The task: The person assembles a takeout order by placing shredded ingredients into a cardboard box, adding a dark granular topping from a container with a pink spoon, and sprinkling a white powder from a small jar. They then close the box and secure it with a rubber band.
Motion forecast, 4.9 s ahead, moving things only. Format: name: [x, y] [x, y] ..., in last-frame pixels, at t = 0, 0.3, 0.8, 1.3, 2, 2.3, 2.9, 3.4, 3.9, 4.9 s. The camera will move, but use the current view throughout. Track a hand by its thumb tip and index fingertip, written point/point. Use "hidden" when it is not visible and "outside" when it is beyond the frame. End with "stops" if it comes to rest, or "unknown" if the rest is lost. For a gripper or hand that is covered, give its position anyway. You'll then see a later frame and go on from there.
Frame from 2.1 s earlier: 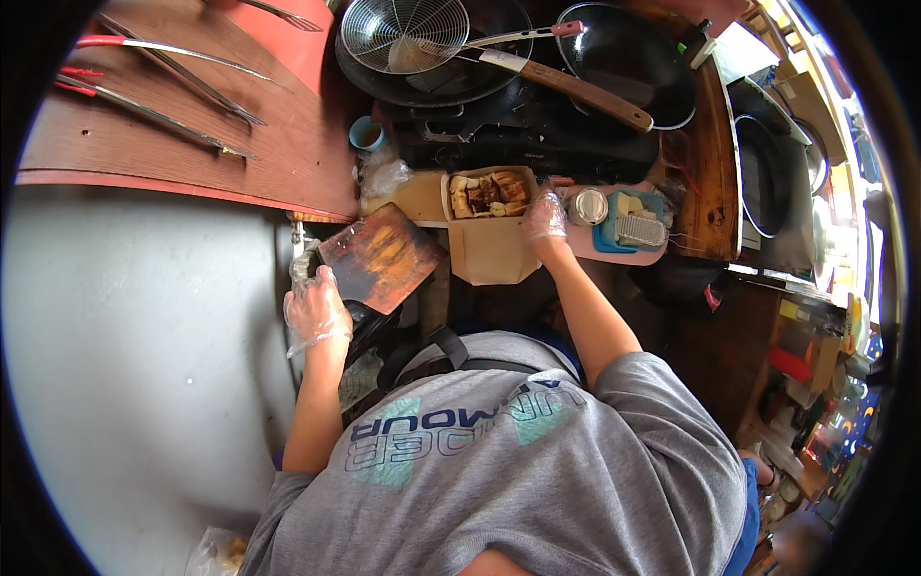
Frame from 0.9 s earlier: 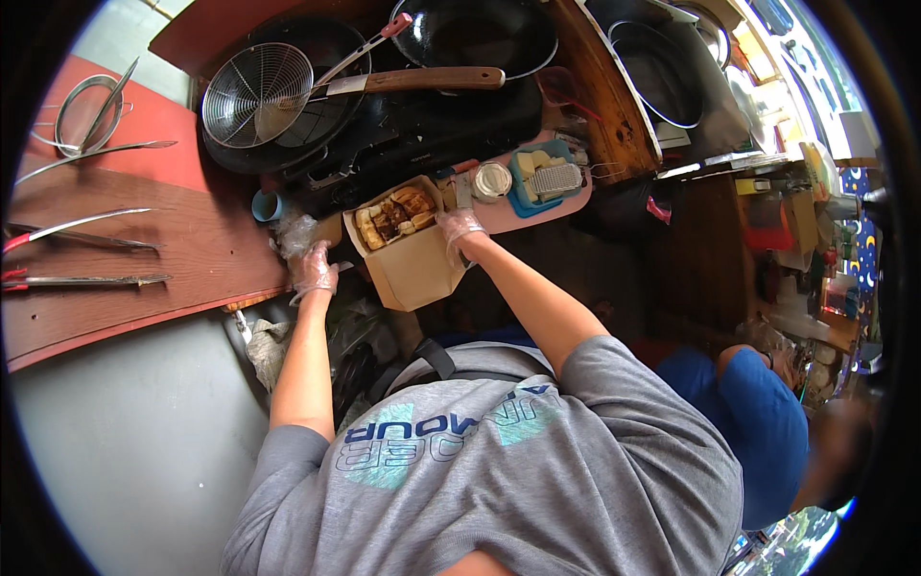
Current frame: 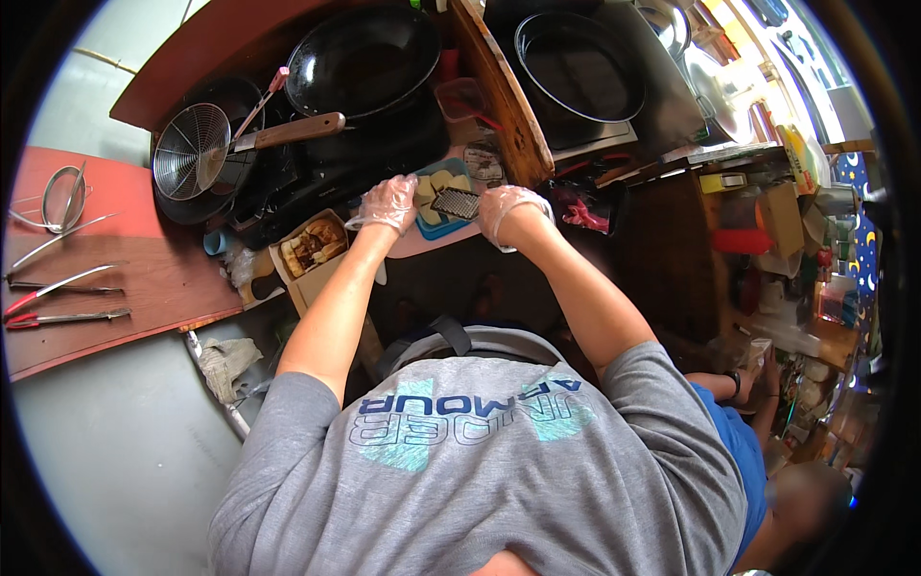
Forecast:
metal hand grater: [459, 203] [480, 216] [478, 192] [314, 232] [343, 240] [340, 239] [321, 248] [333, 248] [329, 244] [312, 248]
cheese block: hidden hidden [394, 192] [311, 245] [322, 225] [322, 223] [311, 240] [294, 241] [311, 252] [302, 252]
left hand: [415, 200]/[413, 188] [420, 188]/[419, 180] [399, 204]/[382, 178] [318, 254]/[309, 234] [324, 226]/[322, 214] [325, 219]/[322, 210] [316, 243]/[311, 229] [295, 243]/[294, 235] [316, 257]/[306, 254] [305, 256]/[299, 236]
right hand: [491, 219]/[497, 221] [501, 237]/[513, 246] [478, 227]/[481, 240] [326, 280]/[326, 282] [344, 288]/[343, 284] [349, 287]/[349, 284] [311, 290]/[313, 290] [350, 294]/[348, 294] [342, 292]/[337, 289] [303, 288]/[307, 288]

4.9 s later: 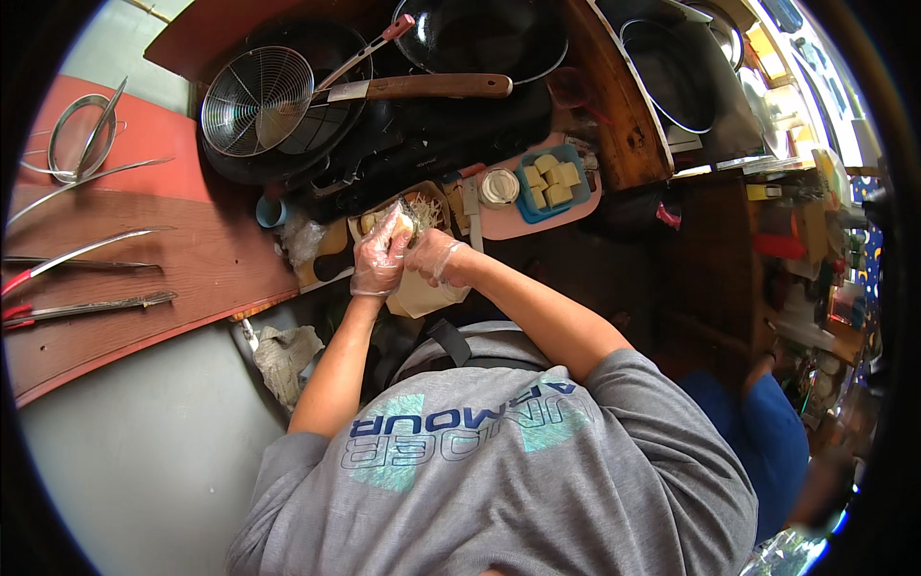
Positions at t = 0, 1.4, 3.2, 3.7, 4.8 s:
metal hand grater: [409, 223] [405, 227] [391, 234] [382, 234] [383, 235]
cheese block: [403, 226] [387, 221] [382, 230] [372, 227] [372, 218]
left hand: [408, 231]/[398, 209] [393, 223]/[383, 209] [389, 232]/[380, 216] [375, 219]/[369, 209] [373, 209]/[370, 202]
right hand: [402, 268]/[408, 268] [410, 279]/[413, 281] [393, 277]/[396, 281] stops

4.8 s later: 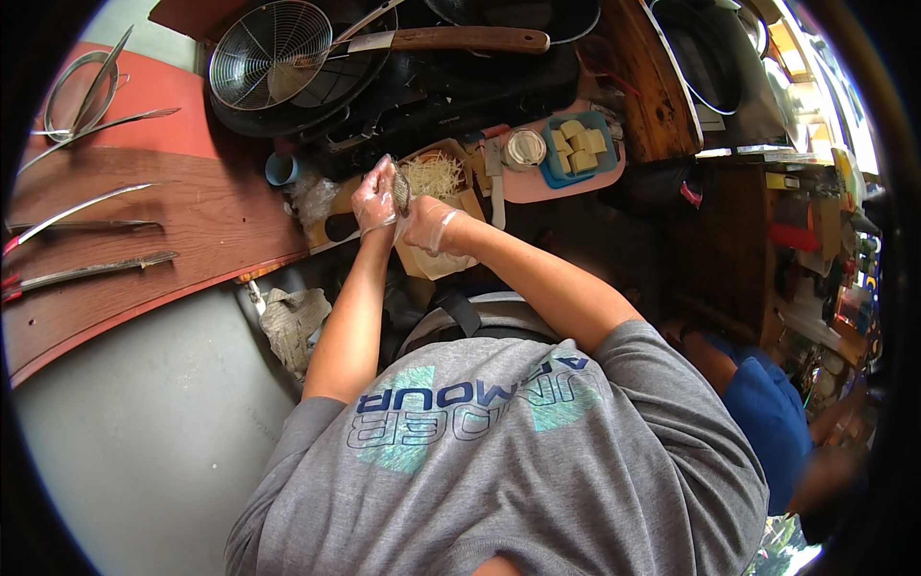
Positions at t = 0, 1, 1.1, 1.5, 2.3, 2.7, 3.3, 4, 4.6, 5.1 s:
metal hand grater: [401, 193] [400, 194] [394, 196] [403, 190] [442, 176] [450, 175] [456, 163] [557, 199] [494, 189] [37, 208]
cheese block: [389, 176] [365, 176] [360, 182] [390, 194] [429, 143] [439, 153] [430, 146] [568, 141] hidden hidden
left hand: [390, 166]/[387, 160] [372, 171]/[355, 164] [371, 178]/[352, 170] [403, 199]/[388, 186] [431, 150]/[426, 124] [432, 158]/[420, 126] [421, 150]/[394, 129] [578, 152]/[578, 140] [460, 194]/[466, 175] [51, 201]/[65, 188]
right hand: [403, 238]/[407, 239] [429, 250]/[419, 241] [435, 251]/[428, 247] [428, 248]/[425, 244] [461, 199]/[463, 197] [470, 194]/[475, 192] [468, 197]/[467, 192] [587, 226]/[580, 220] [551, 189]/[526, 137] [593, 193]/[581, 166]

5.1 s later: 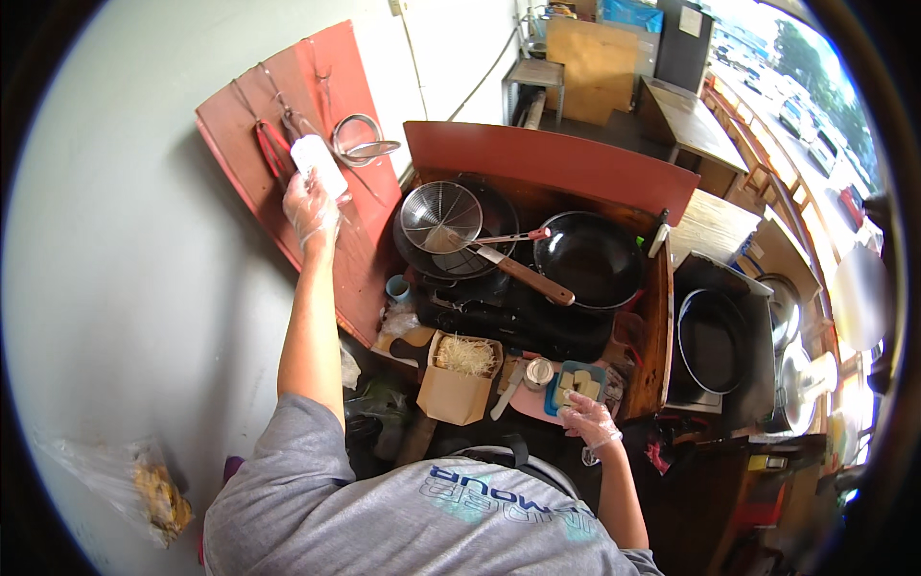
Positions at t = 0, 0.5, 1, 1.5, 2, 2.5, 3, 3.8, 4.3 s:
metal hand grater: [318, 167] [339, 176] stops
closed brown cardboard box: hidden [802, 496] [802, 496] [795, 493] [795, 494] [801, 514] outside outside outside
left hand: [318, 171]/[323, 173] [368, 226]/[366, 224] [508, 247]/[500, 236] [718, 340]/[713, 327] [710, 334]/[705, 322] [712, 328]/[707, 319] [720, 332]/[717, 324] [725, 383]/[723, 373] [774, 478]/[781, 471]
right hand: [562, 412]/[568, 397] [611, 465]/[618, 458] [767, 540]/[764, 538] [784, 520]/[773, 519] [782, 522]/[778, 519] [781, 543]/[777, 540] outside outside [706, 538]/[703, 535]

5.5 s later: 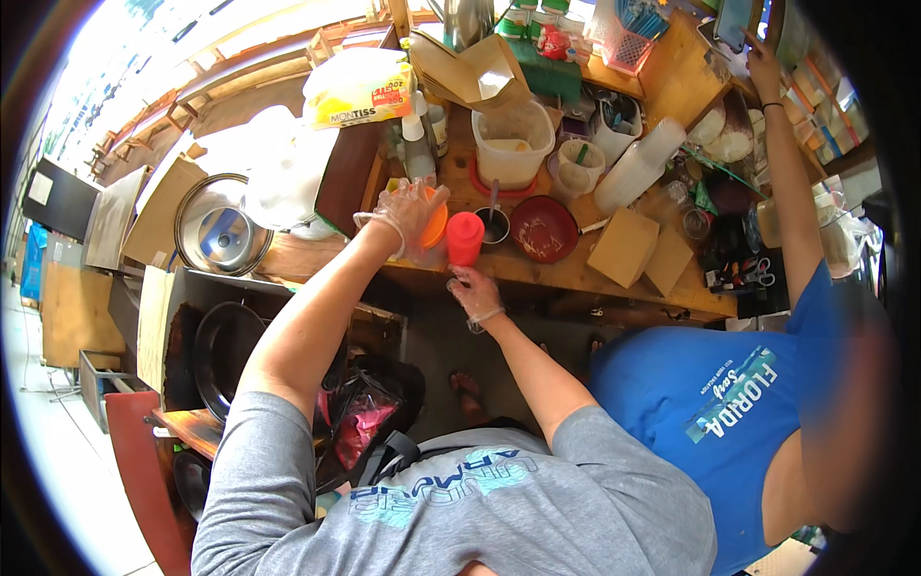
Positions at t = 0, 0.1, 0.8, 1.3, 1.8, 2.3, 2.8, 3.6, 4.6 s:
plastic container of chocolate sprinkles: [426, 242] [425, 242] [402, 404] [355, 568] outside outside outside [365, 563] outside
orange lid: [424, 219] [423, 220] [343, 448] outside outside outside outside outside outside
pink spoon: hidden hidden hidden hidden hidden hidden hidden [378, 565] outside
left hand: [416, 258]/[443, 190] [416, 261]/[440, 191] [358, 465]/[369, 381] outside outside outside outside outside outside
right hand: [452, 285]/[454, 270] [453, 282]/[454, 266] [418, 332]/[368, 368] [334, 519]/[333, 537] [346, 563]/[337, 555] [361, 559]/[349, 548] [397, 550]/[379, 543] [375, 552]/[357, 553] [348, 568]/[345, 572]

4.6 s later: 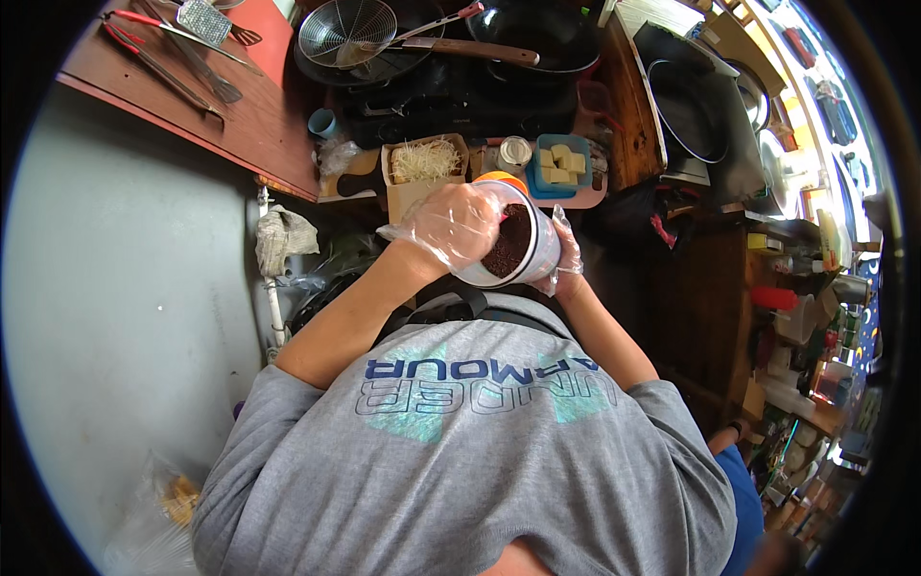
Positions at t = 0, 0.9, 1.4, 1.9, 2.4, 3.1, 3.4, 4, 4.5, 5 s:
plastic container of chocolate sprinkles: [515, 242] [491, 217] [491, 221] [531, 265] [536, 261] [496, 231] [483, 210] [503, 228] stops
pink spoon: [504, 215] [459, 203] [401, 163] [415, 159] [384, 159] [479, 211] [440, 189] [401, 152] [400, 148] [392, 154]
left hand: [496, 217]/[496, 215] [444, 190]/[441, 206] [383, 158]/[384, 165] [400, 155]/[403, 166] [370, 156]/[373, 162] [478, 199]/[473, 202] [420, 175]/[419, 182] [386, 149]/[387, 153] [384, 146]/[387, 150] [374, 153]/[374, 153]
right hand: [555, 219]/[521, 211] [536, 212]/[504, 205] [539, 223]/[510, 215] [576, 271]/[547, 258] [581, 270]/[548, 257] [540, 224]/[518, 217] [531, 209]/[501, 205] [553, 228]/[516, 221] [558, 236]/[521, 227] [554, 235]/[515, 229]

